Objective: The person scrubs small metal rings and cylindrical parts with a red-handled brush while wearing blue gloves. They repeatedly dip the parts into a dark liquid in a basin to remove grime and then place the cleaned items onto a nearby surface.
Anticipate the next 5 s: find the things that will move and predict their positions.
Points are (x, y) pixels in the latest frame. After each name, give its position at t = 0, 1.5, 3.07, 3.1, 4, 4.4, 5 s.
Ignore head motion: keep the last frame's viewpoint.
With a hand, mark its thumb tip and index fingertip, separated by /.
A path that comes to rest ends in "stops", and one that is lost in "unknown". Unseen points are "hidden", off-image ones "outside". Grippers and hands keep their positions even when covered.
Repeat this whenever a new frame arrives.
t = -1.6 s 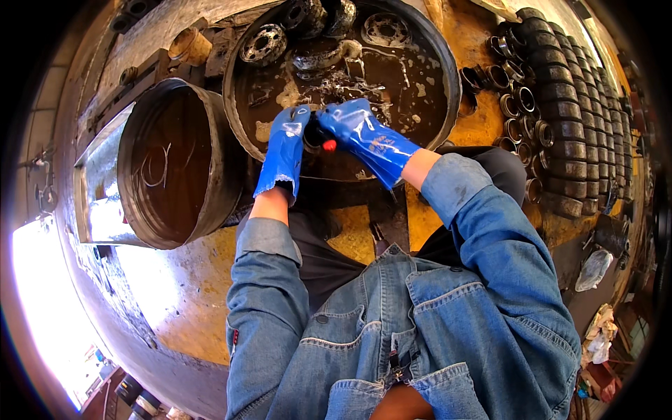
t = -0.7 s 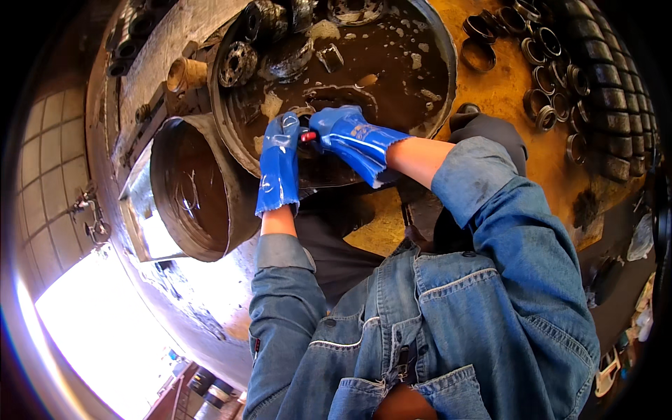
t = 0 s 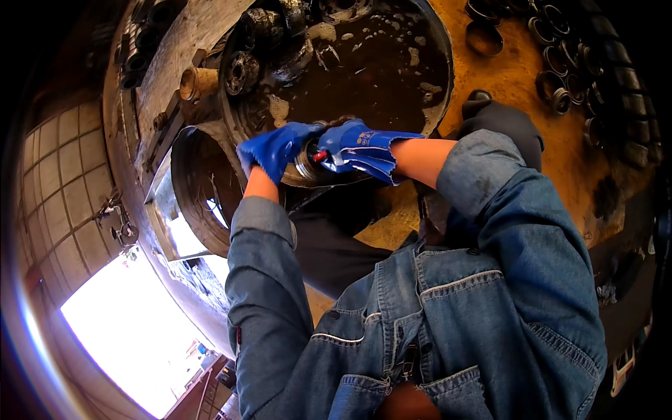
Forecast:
grooved metal ring: (309, 160) (307, 143) (327, 124) (326, 123) (321, 140) (311, 131) (309, 126)
red-handled brush: (319, 156) (337, 105) (351, 81) (350, 81) (329, 104) (323, 123) (325, 100)
left hand: (318, 127)/(323, 129) (302, 132)/(306, 130) (326, 138)/(314, 128) (327, 138)/(315, 127) (311, 147)/(306, 127) (303, 135)/(304, 131) (298, 120)/(312, 120)
right hand: (326, 162)/(331, 154) (333, 113)/(338, 108) (344, 94)/(363, 85) (345, 93)/(363, 85) (328, 112)/(335, 102) (308, 143)/(327, 137) (328, 40)/(347, 39)

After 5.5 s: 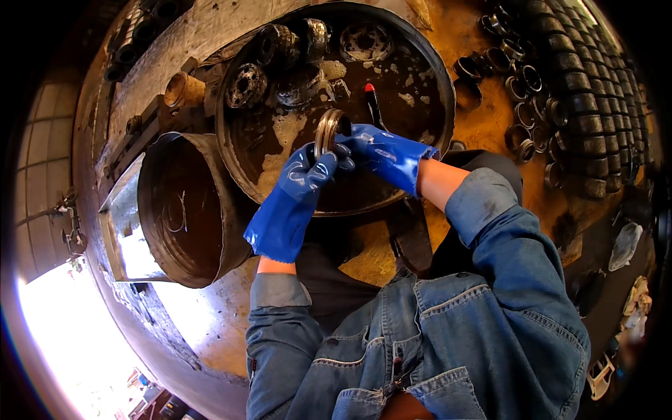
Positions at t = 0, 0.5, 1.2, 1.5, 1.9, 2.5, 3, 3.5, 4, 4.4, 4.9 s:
grooved metal ring: (331, 133) (344, 120) (346, 151) (345, 160) (342, 164) (346, 163) (346, 164) (346, 166) (340, 167) (337, 165) (337, 163)
right hand: (330, 140)/(324, 144) (343, 127)/(344, 139) (349, 149)/(350, 144) (352, 156)/(341, 142) (351, 153)/(348, 148) (355, 159)/(354, 153) (350, 162)/(349, 157) (352, 157)/(352, 151) (351, 159)/(349, 149) (344, 165)/(349, 151) (347, 157)/(341, 145)

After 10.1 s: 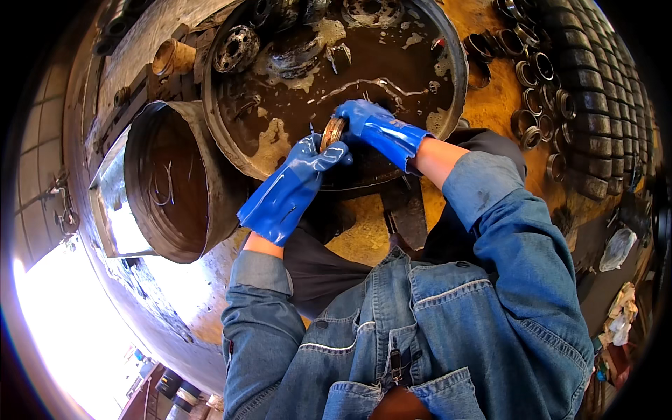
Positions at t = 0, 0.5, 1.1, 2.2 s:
grooved metal ring: (332, 134) (332, 134) (328, 136) (316, 123)
left hand: (342, 144)/(345, 141) (345, 144)/(348, 141) (338, 141)/(338, 137) (330, 140)/(314, 125)
right hand: (337, 136)/(336, 119) (343, 139)/(344, 124) (341, 130)/(336, 118) (412, 63)/(413, 60)

